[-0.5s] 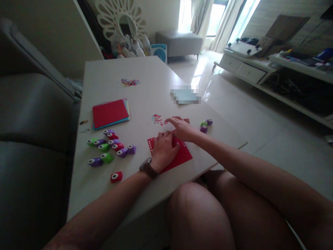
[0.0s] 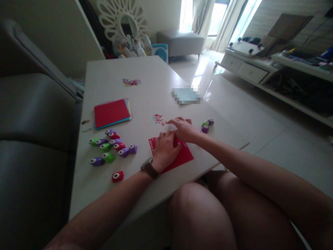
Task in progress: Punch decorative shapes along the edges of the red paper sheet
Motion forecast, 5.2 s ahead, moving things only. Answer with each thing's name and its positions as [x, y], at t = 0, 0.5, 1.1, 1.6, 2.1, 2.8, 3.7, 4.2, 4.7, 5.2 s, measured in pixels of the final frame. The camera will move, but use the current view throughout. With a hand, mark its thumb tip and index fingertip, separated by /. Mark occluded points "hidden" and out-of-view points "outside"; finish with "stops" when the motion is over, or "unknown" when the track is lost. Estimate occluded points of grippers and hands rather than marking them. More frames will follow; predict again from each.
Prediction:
red craft punch: hidden [199, 134] [199, 134] [199, 134] [199, 132] [201, 122] stops
right hand: [178, 131]/[168, 124] [203, 124]/[197, 121] [202, 132]/[201, 130] [200, 133]/[199, 133] [199, 131]/[198, 131] [201, 122]/[204, 122] [199, 125]/[199, 120] stops

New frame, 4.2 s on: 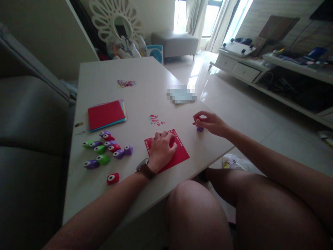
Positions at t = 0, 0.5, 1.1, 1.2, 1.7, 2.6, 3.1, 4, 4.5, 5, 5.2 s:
red craft punch: [197, 120] [198, 120] [199, 120] [198, 120] [200, 119] [199, 119] [200, 117] [201, 115] [204, 114] stops
right hand: [194, 124]/[194, 119] [194, 124]/[196, 123] [195, 124]/[195, 121] [195, 124]/[195, 121] [195, 123]/[195, 121] [194, 124]/[193, 118] [194, 121]/[197, 120] [195, 118]/[198, 119] [197, 118]/[200, 116] stops

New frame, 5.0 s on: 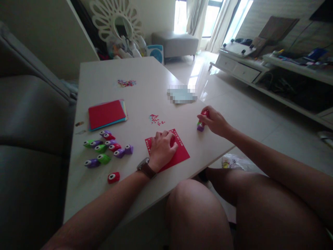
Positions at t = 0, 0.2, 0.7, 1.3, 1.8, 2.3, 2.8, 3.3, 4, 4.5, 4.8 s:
red craft punch: [205, 113] [205, 113] [205, 114] [206, 114] [207, 113] [208, 112] [208, 112] [207, 115] [203, 121] [201, 123] [201, 123]
right hand: [197, 116]/[202, 115] [196, 118]/[201, 115] [198, 116]/[202, 117] [197, 117]/[203, 116] [198, 116]/[205, 116] [199, 115]/[205, 116] [199, 114]/[206, 116] [204, 115]/[204, 116] [199, 125]/[201, 123] stops

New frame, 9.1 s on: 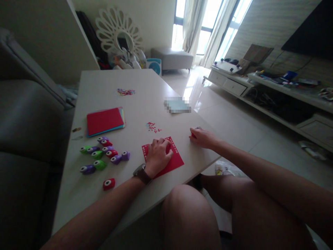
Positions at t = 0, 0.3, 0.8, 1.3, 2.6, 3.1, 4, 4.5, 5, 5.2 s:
red craft punch: [194, 135] [193, 134] [192, 136] [191, 135] [199, 128] [206, 131] [201, 136] stops
right hand: [190, 137]/[192, 136] [191, 135]/[193, 135] [191, 136]/[191, 135] [189, 136]/[189, 134] [196, 129]/[196, 129] [202, 135]/[205, 132] [199, 133]/[199, 132] [171, 139]/[170, 140] [123, 161]/[121, 157] [126, 163]/[127, 162]

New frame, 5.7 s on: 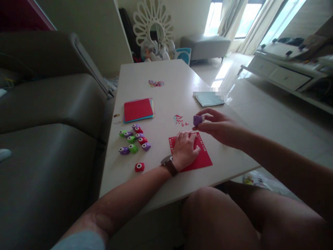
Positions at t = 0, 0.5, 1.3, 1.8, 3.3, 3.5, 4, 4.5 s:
purple craft punch: [198, 120] [215, 140] [211, 144] [211, 145] [210, 152] stops
left hand: [197, 145]/[197, 139] [196, 145]/[197, 140] [196, 143]/[196, 137] [196, 143]/[196, 137] [199, 146]/[197, 139] [199, 145]/[197, 140] [203, 145]/[196, 140] [207, 145]/[197, 139]
right hand: [198, 126]/[197, 118] [214, 143]/[215, 140] [210, 148]/[212, 145] [210, 150]/[211, 146] [209, 152]/[208, 152] [209, 152]/[208, 152] [207, 152]/[206, 151] [210, 151]/[209, 149]

